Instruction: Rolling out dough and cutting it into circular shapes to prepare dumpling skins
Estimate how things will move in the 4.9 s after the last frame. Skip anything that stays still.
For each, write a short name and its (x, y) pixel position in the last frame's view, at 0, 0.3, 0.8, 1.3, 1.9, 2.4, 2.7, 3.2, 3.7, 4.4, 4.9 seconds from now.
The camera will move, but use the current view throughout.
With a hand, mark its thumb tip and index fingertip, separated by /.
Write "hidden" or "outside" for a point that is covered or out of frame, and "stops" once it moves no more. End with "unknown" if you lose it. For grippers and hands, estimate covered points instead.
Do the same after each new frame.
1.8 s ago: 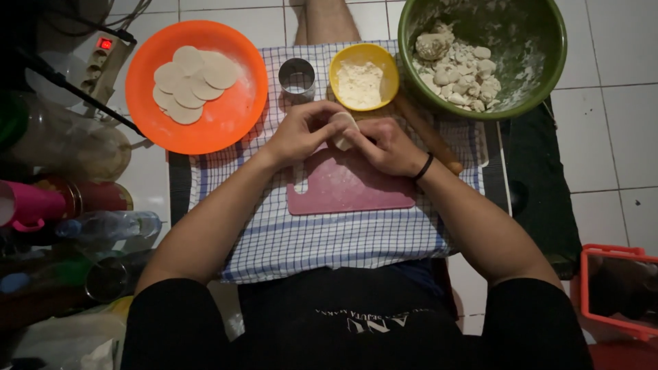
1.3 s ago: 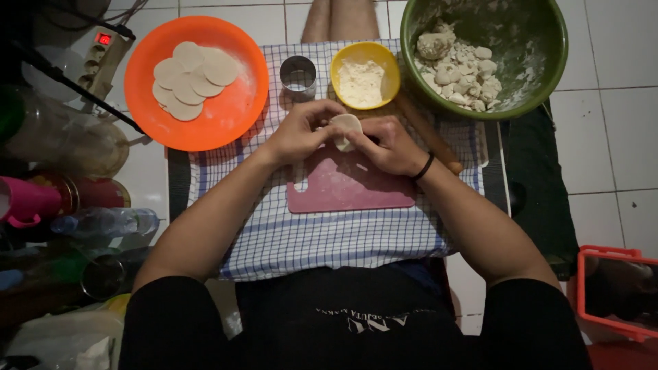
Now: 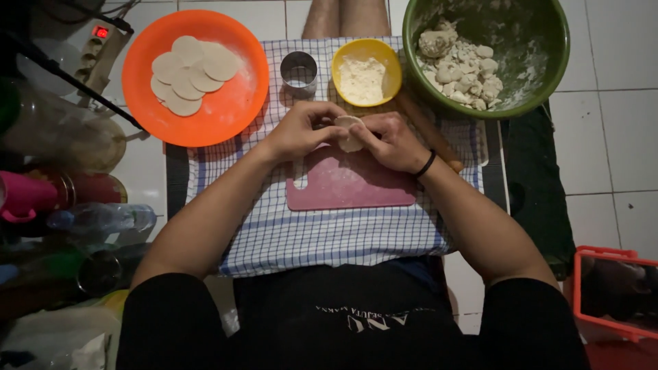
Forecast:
round dough wrapper: (349, 133) (348, 129) (345, 132) (344, 130) (344, 133) (341, 132) (340, 127) (341, 125) (340, 125) (337, 118) (344, 127)
left hand: (346, 132)/(349, 119) (344, 127)/(347, 117) (341, 124)/(343, 119) (346, 129)/(348, 118) (347, 133)/(344, 129) (347, 134)/(348, 124) (347, 131)/(347, 119) (348, 131)/(347, 117) (344, 123)/(344, 116) (340, 110)/(340, 110) (348, 129)/(348, 127)
right hand: (351, 124)/(371, 149) (342, 138)/(360, 151) (342, 143)/(361, 152) (341, 144)/(357, 150) (342, 143)/(358, 150) (341, 144)/(359, 153) (342, 142)/(356, 149) (343, 143)/(354, 147) (339, 145)/(348, 149) (343, 133)/(351, 144) (345, 139)/(354, 152)

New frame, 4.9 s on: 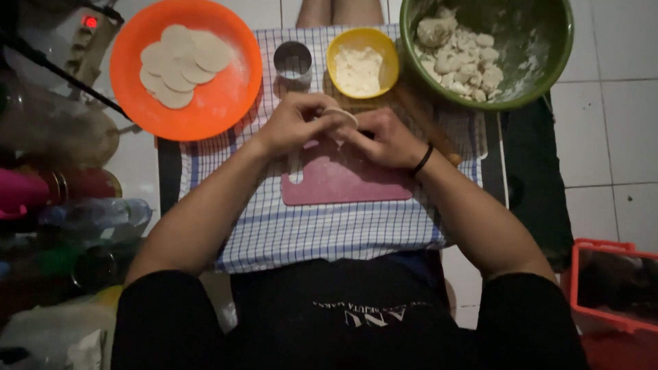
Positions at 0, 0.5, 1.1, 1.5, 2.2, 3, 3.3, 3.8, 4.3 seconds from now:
round dough wrapper: (340, 121) (341, 120) (340, 123) (341, 127) stops
left hand: (344, 123)/(344, 121) (334, 103)/(339, 105) (337, 112)/(339, 107) (339, 117)/(344, 112) (339, 118)/(342, 124) (342, 124)/(343, 129) (341, 125)/(343, 127) (339, 124)/(341, 122) (341, 133)/(341, 128)

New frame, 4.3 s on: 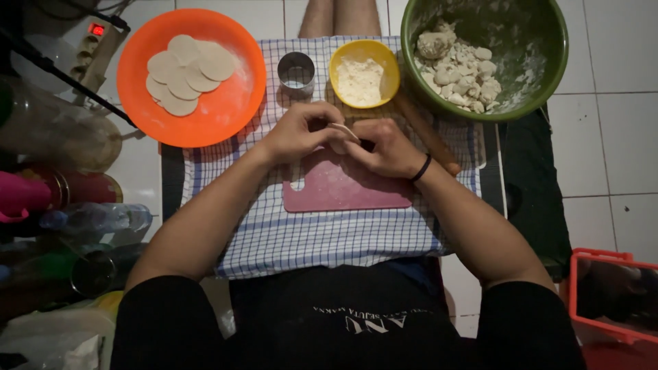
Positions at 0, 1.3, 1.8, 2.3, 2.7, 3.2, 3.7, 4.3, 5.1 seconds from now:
left hand: (345, 137)/(345, 133) (346, 138)/(350, 127) (349, 125)/(354, 121) (348, 124)/(349, 130) (344, 136)/(348, 129) (344, 134)/(338, 139) (340, 133)/(337, 140) (340, 131)/(338, 136) (343, 146)/(343, 141)
right hand: (343, 144)/(360, 152) (343, 143)/(361, 152) (340, 142)/(356, 151) (339, 143)/(354, 155) (340, 147)/(357, 159) (341, 149)/(358, 159) (339, 155)/(353, 166) (343, 149)/(359, 162) (347, 140)/(366, 161)

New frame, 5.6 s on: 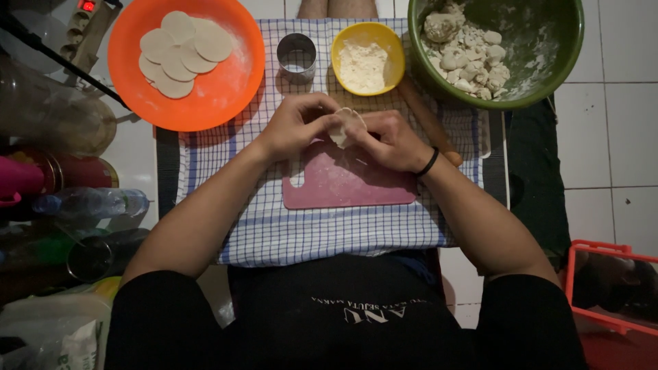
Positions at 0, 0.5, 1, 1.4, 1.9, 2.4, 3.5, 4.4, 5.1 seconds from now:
left hand: (341, 120)/(345, 116) (341, 123)/(336, 121) (344, 126)/(337, 128) (343, 123)/(338, 126) (342, 116)/(341, 122) (342, 119)/(341, 123) (344, 122)/(338, 131) stops
right hand: (348, 128)/(365, 148) (345, 134)/(357, 148) (344, 132)/(353, 146) (344, 132)/(355, 147) (346, 131)/(361, 149) (347, 129)/(360, 149) (343, 140)/(362, 150) (344, 136)/(364, 149) (341, 148)/(359, 155)

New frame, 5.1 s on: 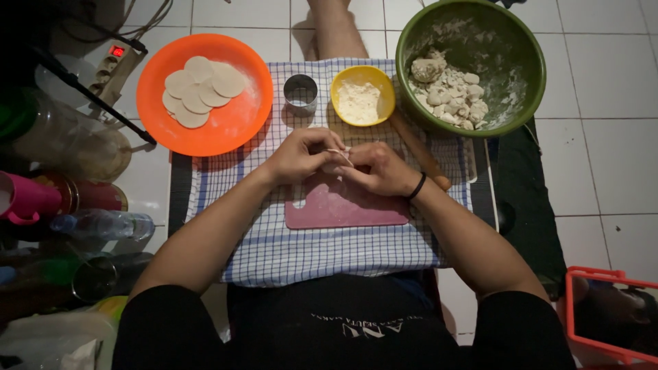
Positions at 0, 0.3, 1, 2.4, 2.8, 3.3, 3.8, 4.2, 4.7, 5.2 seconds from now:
round dough wrapper: (337, 160) (339, 154) (340, 155) (338, 155) (338, 157) (339, 155) (345, 143) (347, 147) (340, 156) (348, 184)
left hand: (342, 159)/(340, 158) (343, 155)/(343, 155) (337, 141)/(340, 144) (340, 148)/(345, 139) (339, 151)/(341, 145) (339, 155)/(341, 150) (341, 147)/(347, 120) (337, 153)/(341, 128) (335, 147)/(334, 152) (339, 168)/(339, 157)
right hand: (339, 172)/(356, 179) (343, 167)/(352, 175) (342, 168)/(352, 174) (340, 167)/(354, 175) (339, 169)/(356, 176) (339, 171)/(353, 175) (346, 157)/(354, 168) (353, 145)/(359, 163) (353, 142)/(367, 167) (359, 134)/(348, 153)

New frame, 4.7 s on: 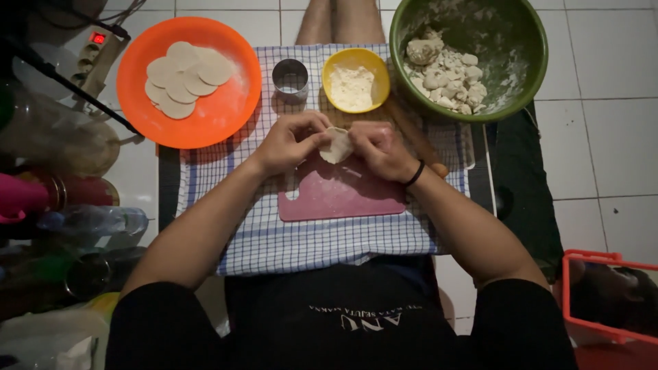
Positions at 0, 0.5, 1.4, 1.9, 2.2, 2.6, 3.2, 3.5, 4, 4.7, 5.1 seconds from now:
round dough wrapper: (335, 145) (344, 174) (344, 174) (344, 174) (345, 174) (345, 158) (326, 124) (324, 123) (325, 123) (328, 131) (329, 133)
left hand: (330, 136)/(329, 141) (335, 157)/(334, 146) (343, 182)/(343, 149) (348, 186)/(335, 159) (347, 182)/(337, 164) (341, 157)/(350, 137) (319, 119)/(316, 94) (319, 119)/(316, 96) (321, 120)/(319, 97) (323, 126)/(319, 100) (324, 127)/(320, 101)
right hand: (349, 131)/(364, 156) (354, 122)/(343, 142) (353, 107)/(351, 90) (352, 105)/(352, 102) (354, 93)/(353, 94) (357, 90)/(361, 89) (365, 169)/(362, 163) (360, 162)/(356, 153) (324, 214)/(340, 163) (322, 244)/(331, 181) (312, 228)/(320, 167)

